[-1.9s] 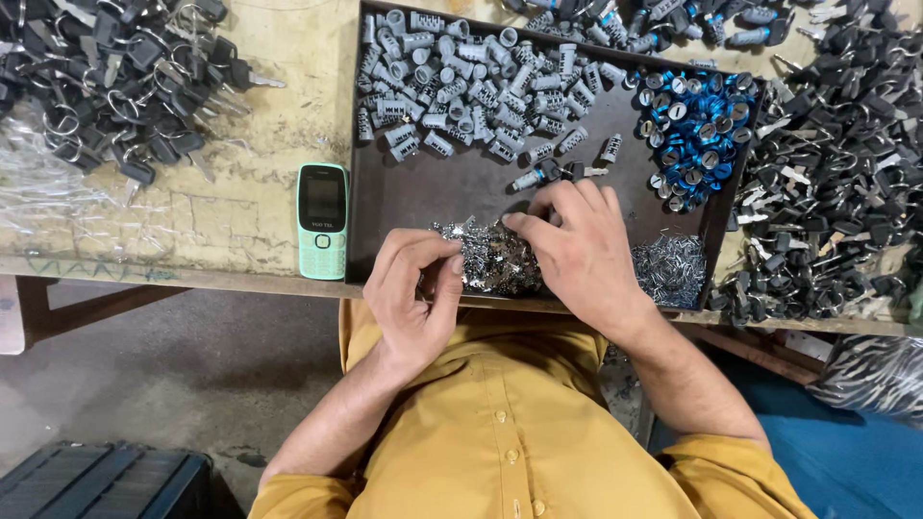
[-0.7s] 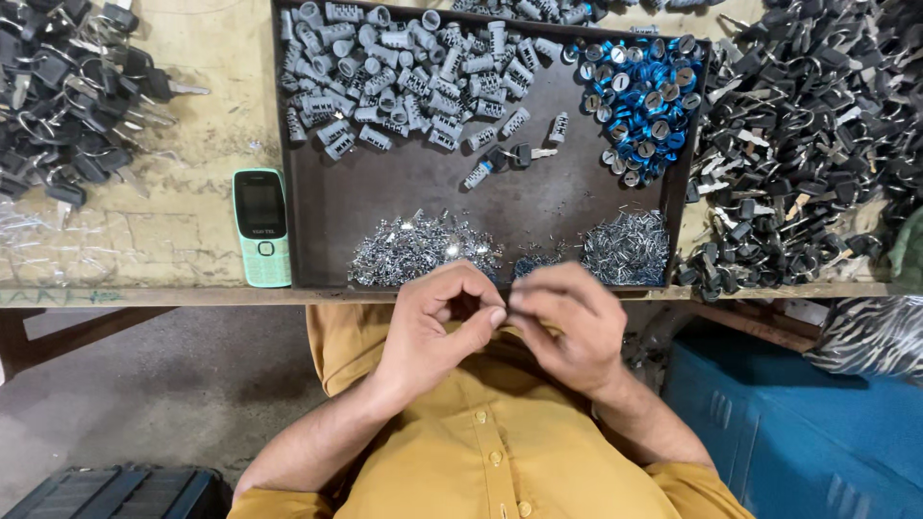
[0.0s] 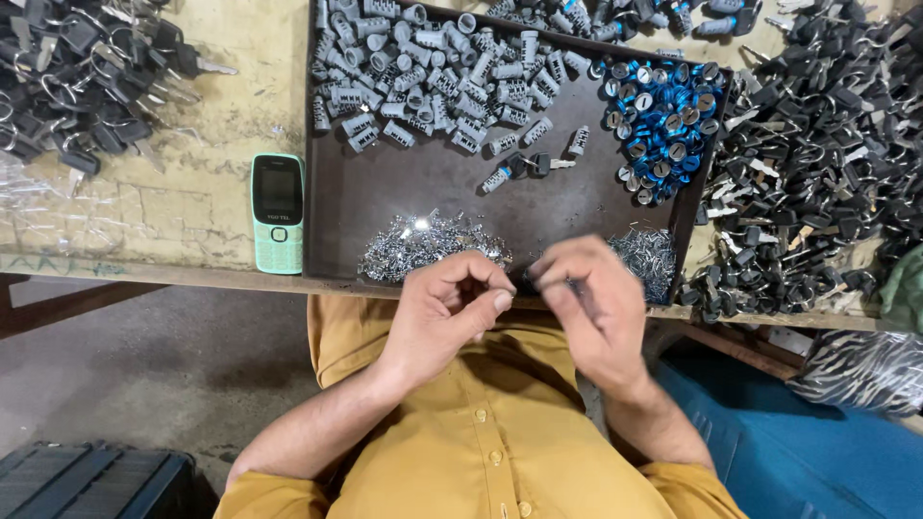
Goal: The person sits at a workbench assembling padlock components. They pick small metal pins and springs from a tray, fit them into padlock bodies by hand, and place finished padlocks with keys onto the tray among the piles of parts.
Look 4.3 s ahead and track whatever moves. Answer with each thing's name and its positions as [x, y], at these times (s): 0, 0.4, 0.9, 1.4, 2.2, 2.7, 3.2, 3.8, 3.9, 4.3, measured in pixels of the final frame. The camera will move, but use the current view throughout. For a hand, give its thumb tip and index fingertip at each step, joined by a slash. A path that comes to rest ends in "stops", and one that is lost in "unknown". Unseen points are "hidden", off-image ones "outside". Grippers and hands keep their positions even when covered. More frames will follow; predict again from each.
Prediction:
left hand: [504, 299]/[501, 298] [518, 295]/[511, 297] [519, 304]/[520, 297] [515, 291]/[510, 294] [522, 288]/[515, 291] [512, 294]/[506, 298] [512, 298]/[504, 300] stops
right hand: [547, 287]/[548, 283] [543, 296]/[546, 288] [534, 293]/[544, 288] [538, 296]/[541, 290] [559, 288]/[563, 257] [666, 271]/[673, 263] [667, 275]/[676, 266] [639, 284]/[640, 268] [648, 276]/[651, 267] [680, 261]/[680, 257]

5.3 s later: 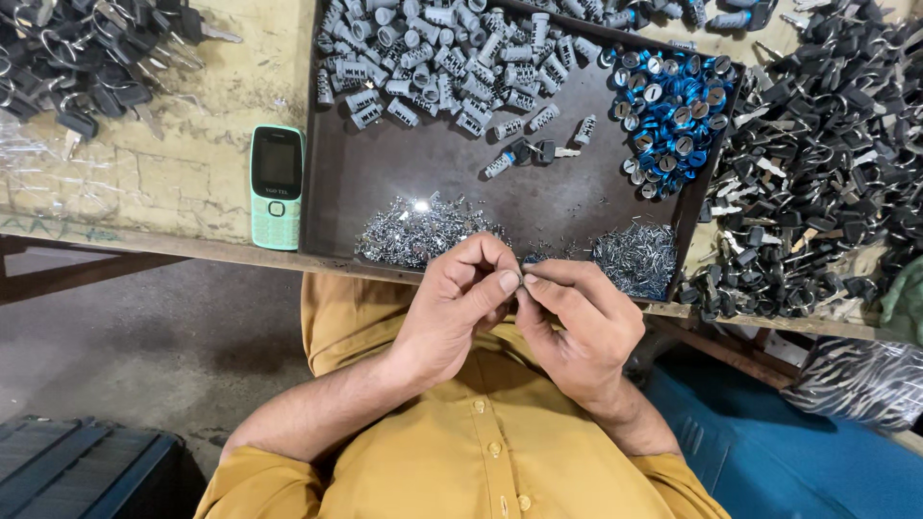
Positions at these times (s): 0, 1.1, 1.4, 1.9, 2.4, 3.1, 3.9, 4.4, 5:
grey lock cylinder: [544, 117] [544, 117] [544, 117] [502, 231] [511, 280] [514, 289] [523, 275] [515, 276] [504, 276]
small metal lock shutter: [521, 275] [516, 273] [510, 272] [501, 270] [492, 268] [502, 278] hidden hidden hidden
left hand: [511, 275]/[506, 281] [509, 272]/[501, 278] [484, 264]/[478, 273] [472, 257]/[464, 262] [490, 273]/[477, 277] [495, 286]/[477, 283] [500, 297]/[516, 277] [488, 270]/[487, 259] [504, 293]/[501, 282]
right hand: [525, 282]/[533, 274] [521, 271]/[539, 263] [543, 150]/[549, 125] [499, 234]/[497, 201] [509, 275]/[514, 258] [519, 283]/[520, 268] [504, 287]/[531, 269] [626, 125]/[631, 115] [527, 299]/[526, 267]

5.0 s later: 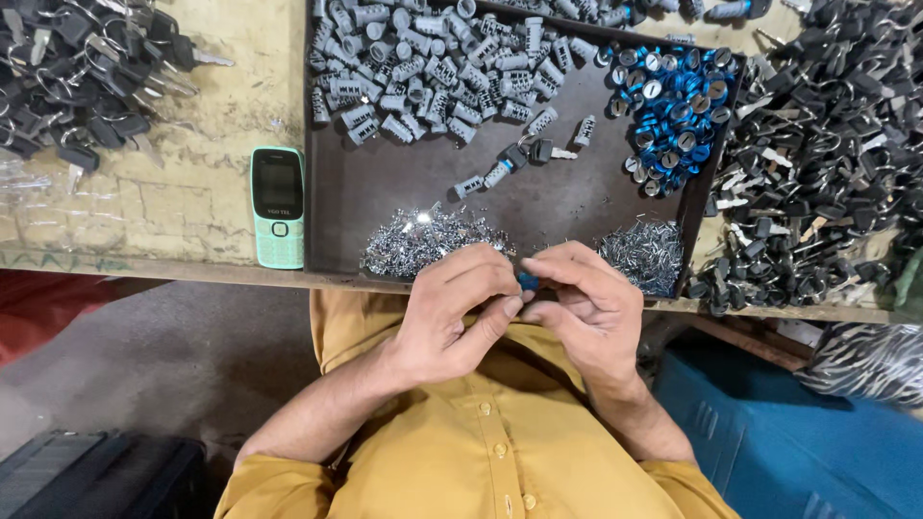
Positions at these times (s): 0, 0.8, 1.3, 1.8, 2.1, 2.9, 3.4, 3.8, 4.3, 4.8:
grey lock cylinder: [513, 283] [478, 261] [458, 248] [468, 262] hidden hidden hidden [493, 298] hidden hidden
black keys with attached lock cylinder: [525, 153] [525, 153] [524, 150] [507, 288] [519, 311] [516, 285] [508, 297] [530, 304] [520, 312] hidden
blue lock cap: [526, 280] [494, 260] [472, 247] [479, 264] [486, 296] [494, 284] [501, 293] [507, 299] [506, 318] hidden
left hand: [515, 302]/[511, 291] [512, 310]/[523, 266] [467, 254]/[474, 240] [478, 269]/[480, 247] [480, 297]/[493, 278] [497, 296]/[499, 264] [479, 288]/[499, 283] [490, 295]/[510, 290] [481, 322]/[501, 305] [446, 291]/[440, 244]
right hand: [538, 304]/[534, 273] [497, 322]/[517, 279] [539, 160]/[545, 131] [514, 288]/[508, 273] [521, 303]/[532, 288] [522, 273]/[508, 233] [488, 304]/[495, 273] [478, 329]/[521, 284] [499, 328]/[497, 249] [524, 259]/[513, 197]

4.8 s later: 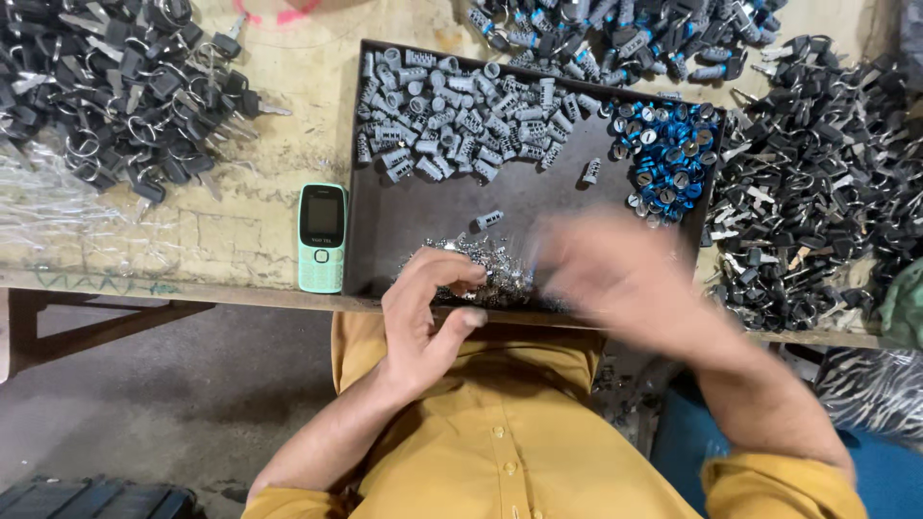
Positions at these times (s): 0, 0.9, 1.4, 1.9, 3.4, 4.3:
small metal lock shutter: hidden [479, 282] [510, 318] [533, 335] [559, 314] hidden
left hand: [484, 310]/[475, 271] [474, 291]/[463, 279] [501, 330]/[499, 323] [524, 336]/[517, 333] [549, 312]/[544, 314] [545, 309]/[543, 315]
right hand: [549, 284]/[538, 231] [499, 281]/[490, 265] [523, 318]/[525, 313] [529, 335]/[549, 314] [567, 317]/[569, 310] [663, 296]/[671, 288]

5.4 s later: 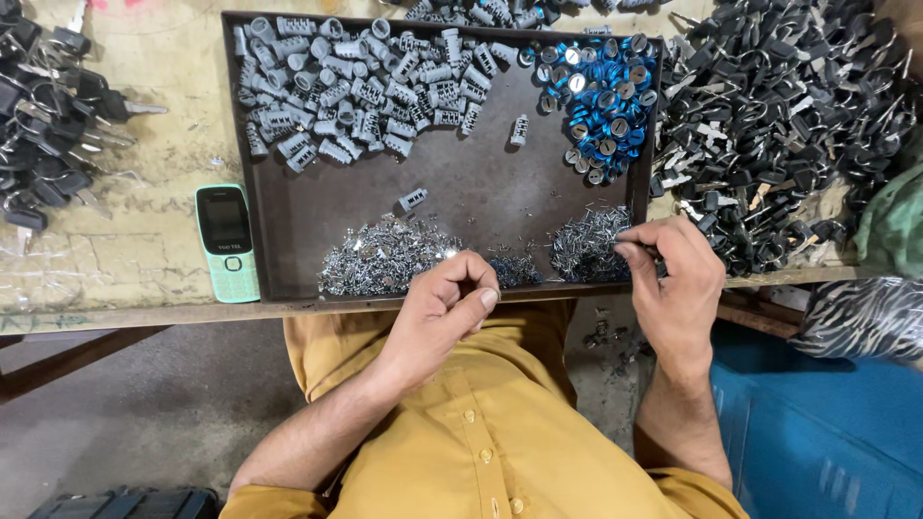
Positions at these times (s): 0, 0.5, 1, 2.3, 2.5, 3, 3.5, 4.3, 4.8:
grey lock cylinder: [519, 130] [519, 130] [519, 130] [519, 130] [519, 130] [519, 130] [478, 251] [480, 297] [484, 275]
small metal lock shutter: hidden hidden [504, 291] [492, 282] [495, 289] hidden hidden [468, 295] hidden
left hand: [494, 294]/[489, 300] [505, 303]/[497, 307] [491, 286]/[495, 292] [486, 284]/[482, 285] [490, 289]/[485, 290] [476, 282]/[473, 288] [453, 276]/[453, 281] [471, 298]/[448, 299] [458, 295]/[466, 278]
right hand: [624, 243]/[632, 237] [614, 236]/[620, 233] [506, 294]/[522, 290] [493, 285]/[502, 282] [497, 289]/[509, 284] [525, 230]/[530, 210] [482, 254]/[475, 234] [486, 287]/[480, 280] [468, 286]/[485, 264]

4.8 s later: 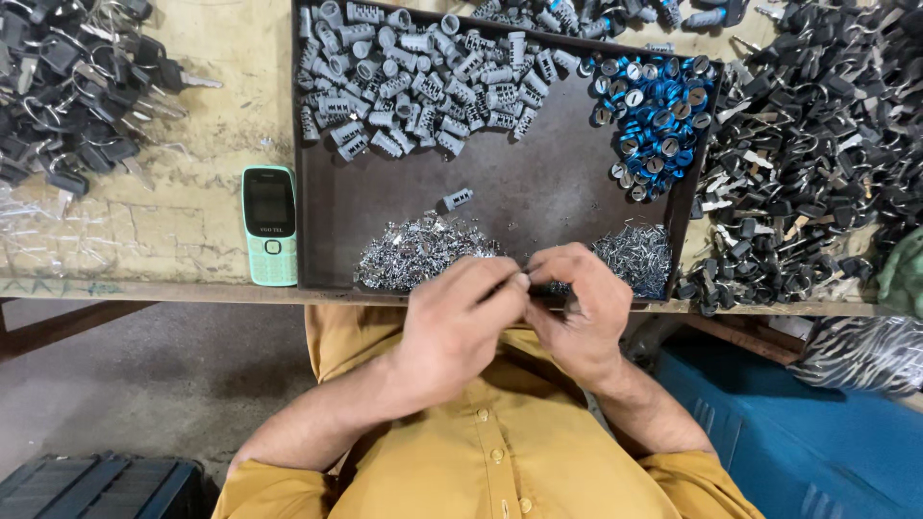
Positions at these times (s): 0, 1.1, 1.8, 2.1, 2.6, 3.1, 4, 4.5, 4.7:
grey lock cylinder: [526, 281] hidden [509, 293] [514, 293] [521, 292] [518, 289] hidden hidden hidden
blue lock cap: hidden hidden [525, 285] [507, 293] [537, 292] [532, 287] hidden hidden hidden
black keys on a ring: hidden hidden hidden hidden hidden [789, 218] [541, 322] [523, 281] [515, 296]
left hand: [506, 300]/[519, 285] [487, 289]/[486, 280] [512, 305]/[505, 298] [501, 297]/[491, 286] [537, 299]/[530, 283] [530, 288]/[534, 276] [505, 329]/[533, 304] [505, 296]/[511, 273] [513, 296]/[513, 267]
right hand: [511, 292]/[533, 271] [635, 155]/[640, 141] [530, 301]/[533, 279] [518, 315]/[513, 283] [602, 278]/[608, 252] [792, 230]/[799, 218] [554, 309]/[568, 283] [521, 290]/[504, 249] [537, 299]/[513, 282]

